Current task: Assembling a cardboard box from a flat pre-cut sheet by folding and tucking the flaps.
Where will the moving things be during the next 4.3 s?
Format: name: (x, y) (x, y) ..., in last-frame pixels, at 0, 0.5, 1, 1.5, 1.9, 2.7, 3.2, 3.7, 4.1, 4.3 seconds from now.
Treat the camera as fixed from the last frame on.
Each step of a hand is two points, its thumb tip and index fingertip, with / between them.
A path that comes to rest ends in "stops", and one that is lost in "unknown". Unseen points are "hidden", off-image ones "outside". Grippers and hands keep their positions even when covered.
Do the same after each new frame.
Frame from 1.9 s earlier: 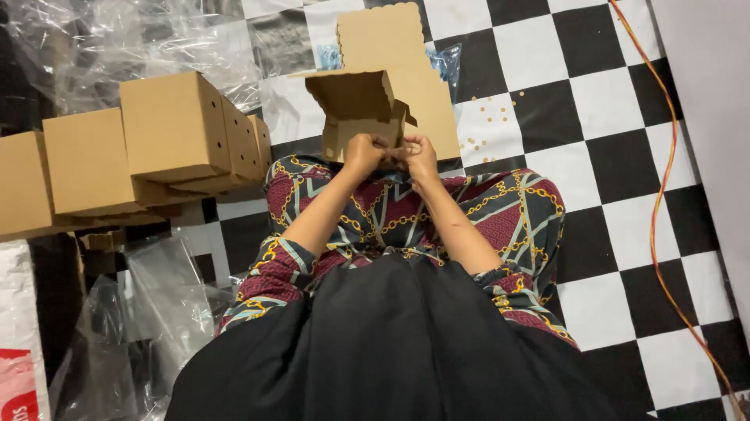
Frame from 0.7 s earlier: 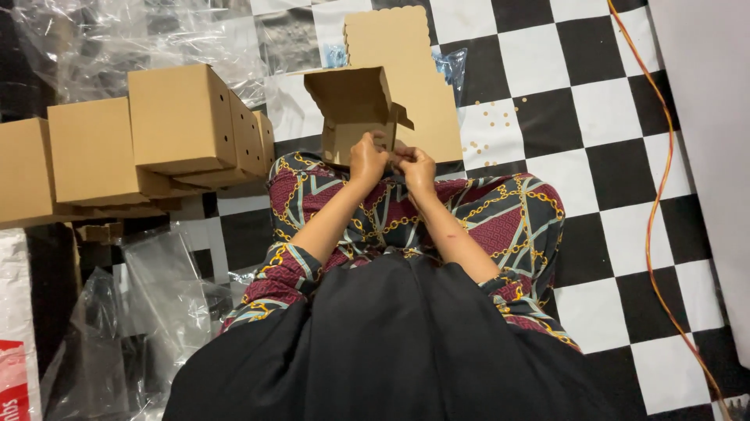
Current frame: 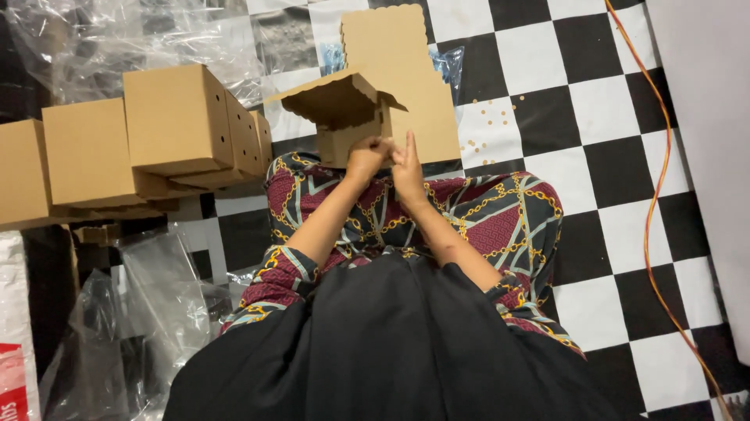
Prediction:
brown cardboard box with scalloped lid: (346, 115) (380, 107) (379, 113) (362, 127) (366, 117) (359, 129) (363, 130) (362, 133) (358, 129) (363, 111)
left hand: (393, 144)/(390, 140) (393, 160)/(394, 160) (391, 159)/(391, 163) (405, 149)/(393, 155) (397, 131)/(390, 133) (393, 143)/(383, 148) (394, 148)/(384, 145) (405, 154)/(393, 160) (398, 149)/(398, 154) (392, 138)/(387, 144)
right hand: (396, 168)/(410, 130) (420, 132)/(419, 135) (395, 146)/(411, 137) (395, 150)/(402, 144) (399, 151)/(401, 154) (397, 144)/(400, 152) (397, 149)/(398, 158) (400, 156)/(391, 150) (406, 145)/(397, 146) (404, 152)/(395, 138)

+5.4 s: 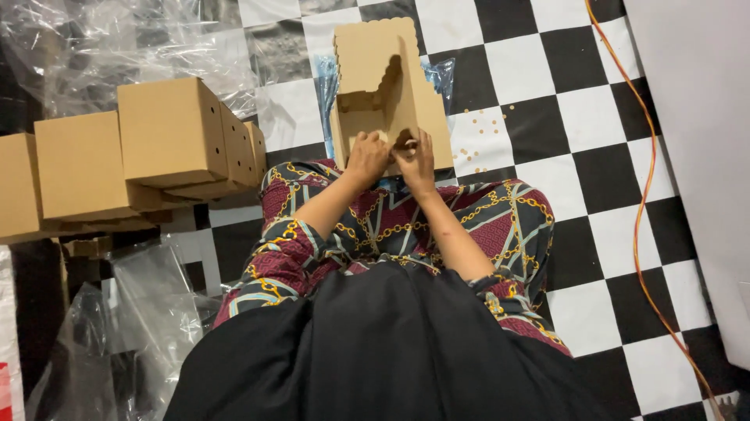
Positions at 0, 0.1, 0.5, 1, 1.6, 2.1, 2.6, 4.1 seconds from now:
brown cardboard box with scalloped lid: (375, 117) (374, 118) (364, 123) (370, 130) (370, 129) (370, 142) (367, 145) (367, 129)
left hand: (394, 157)/(386, 155) (392, 156)/(388, 158) (406, 137)/(389, 137) (392, 127)/(379, 121) (383, 111)/(384, 109) (386, 114)/(386, 116) (387, 116)/(389, 119) (393, 117)/(387, 117)
right hand: (393, 148)/(409, 127) (383, 143)/(412, 115) (395, 144)/(400, 121) (403, 132)/(409, 133) (394, 113)/(397, 116) (397, 118)/(399, 120) stops

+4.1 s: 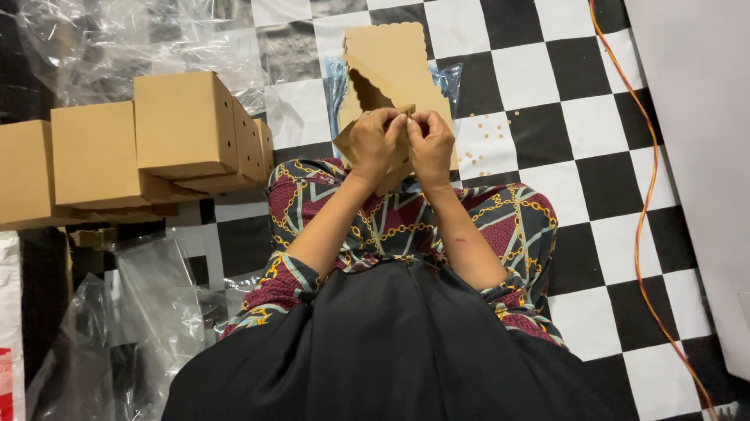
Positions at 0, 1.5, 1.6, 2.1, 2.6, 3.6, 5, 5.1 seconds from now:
brown cardboard box with scalloped lid: (379, 129) (392, 172) (386, 178) (421, 140) (391, 162) (388, 163) (391, 129) (395, 126)
left hand: (405, 118)/(398, 118) (394, 152)/(390, 156) (387, 167)/(382, 173) (393, 172)/(393, 106) (410, 142)/(407, 140) (403, 159)/(402, 158) (404, 174)/(398, 166) (401, 175)/(397, 171)
right hand: (410, 119)/(412, 120) (436, 142)/(434, 103) (435, 149)/(431, 133) (408, 147)/(409, 134) (412, 151)/(415, 146) (413, 169)/(413, 169) (408, 163)/(417, 149) (407, 169)/(415, 154)

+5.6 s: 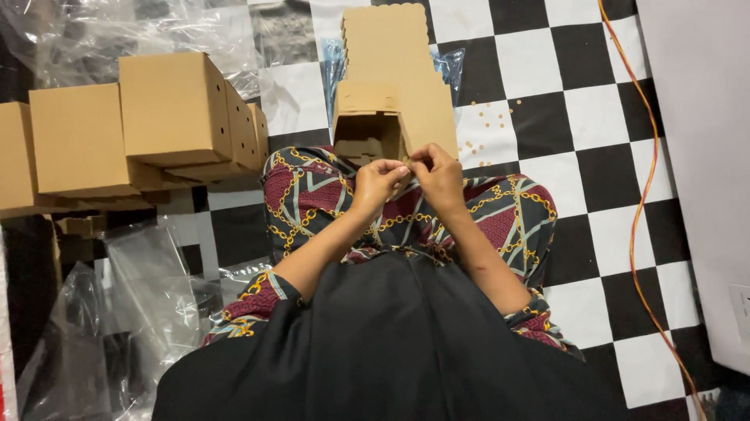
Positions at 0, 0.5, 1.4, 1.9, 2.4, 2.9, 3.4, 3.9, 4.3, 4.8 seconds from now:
brown cardboard box with scalloped lid: (370, 129) (368, 137) (365, 127) (413, 185) (384, 179) (415, 150) (431, 134) (384, 81) (373, 77) (372, 102)
left hand: (408, 170)/(404, 166) (413, 161)/(411, 155) (419, 144)/(420, 131) (407, 159)/(417, 143) (394, 135)/(390, 139) (377, 138)/(384, 130) (405, 175)/(398, 177) (412, 135)/(403, 117) (400, 140)/(392, 121) (391, 163)/(387, 147)
right hand: (412, 163)/(412, 156) (415, 157)/(415, 151) (421, 144)/(419, 125) (407, 163)/(412, 157) (410, 136)/(404, 124) (471, 82)/(464, 74) (490, 54)/(491, 42) (421, 145)/(434, 113) (408, 141)/(418, 117) (498, 112)/(497, 115)

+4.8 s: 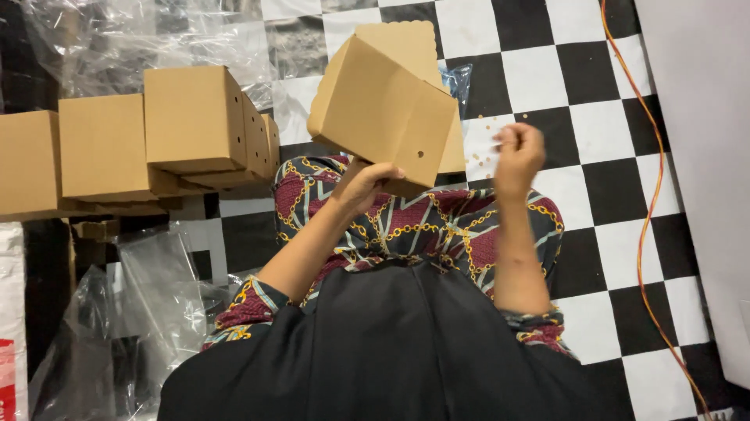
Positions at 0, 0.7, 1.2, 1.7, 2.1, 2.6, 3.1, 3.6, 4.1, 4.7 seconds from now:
brown cardboard box with scalloped lid: (384, 115) (389, 182) (381, 190) (403, 162) (406, 131) (412, 132) (401, 144) (410, 146) stops
left hand: (401, 173)/(398, 158) (413, 193)/(421, 183) (375, 190)/(383, 181) (408, 137)/(417, 132) (395, 139)/(397, 128) (379, 144)/(384, 126) (367, 122)/(372, 134) (381, 138)/(372, 143) (381, 144)/(370, 139) (383, 135)/(382, 132)
right hand: (506, 126)/(505, 129) (423, 166)/(443, 143) (431, 153)/(441, 158) (470, 176)/(466, 142) (442, 153)/(440, 130) (442, 135)/(441, 136) (437, 149)/(433, 131) (445, 163)/(442, 158) (430, 162)/(445, 145) (424, 157)/(437, 139)

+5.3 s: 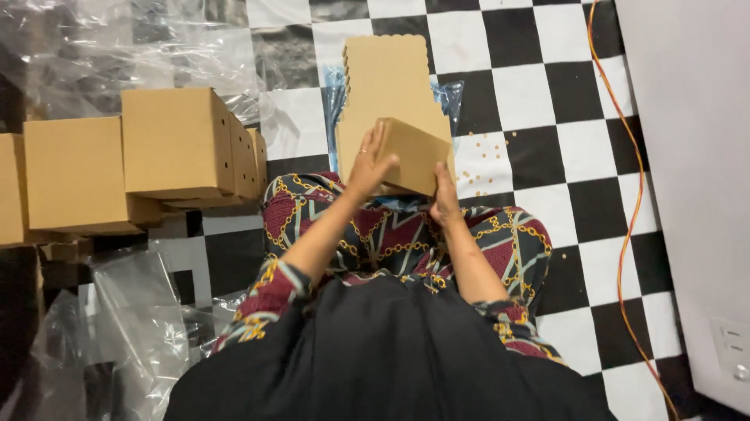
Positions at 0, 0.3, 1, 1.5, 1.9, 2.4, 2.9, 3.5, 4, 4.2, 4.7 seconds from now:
brown cardboard box with scalloped lid: (410, 157) (420, 152) (374, 185) (308, 208) (258, 232) (239, 228) (295, 201) (377, 183) (387, 196) (392, 176) (349, 183)
left hand: (404, 160)/(384, 119) (414, 172)/(402, 133) (352, 269)/(286, 218) (236, 252)/(239, 240) (162, 288)/(171, 285) (130, 284)/(135, 278) (206, 255)/(209, 247) (312, 211)/(312, 208) (336, 183)/(324, 156) (273, 185)/(282, 149) (287, 187)/(269, 145)
right hand: (438, 153)/(442, 148) (458, 161)/(439, 148) (445, 173)/(427, 148) (369, 204)/(369, 174) (331, 225)/(332, 194) (320, 217)/(320, 184) (366, 206)/(371, 172) (428, 200)/(440, 168) (437, 204)/(438, 176) (434, 196)/(438, 161) (392, 211)/(421, 165)

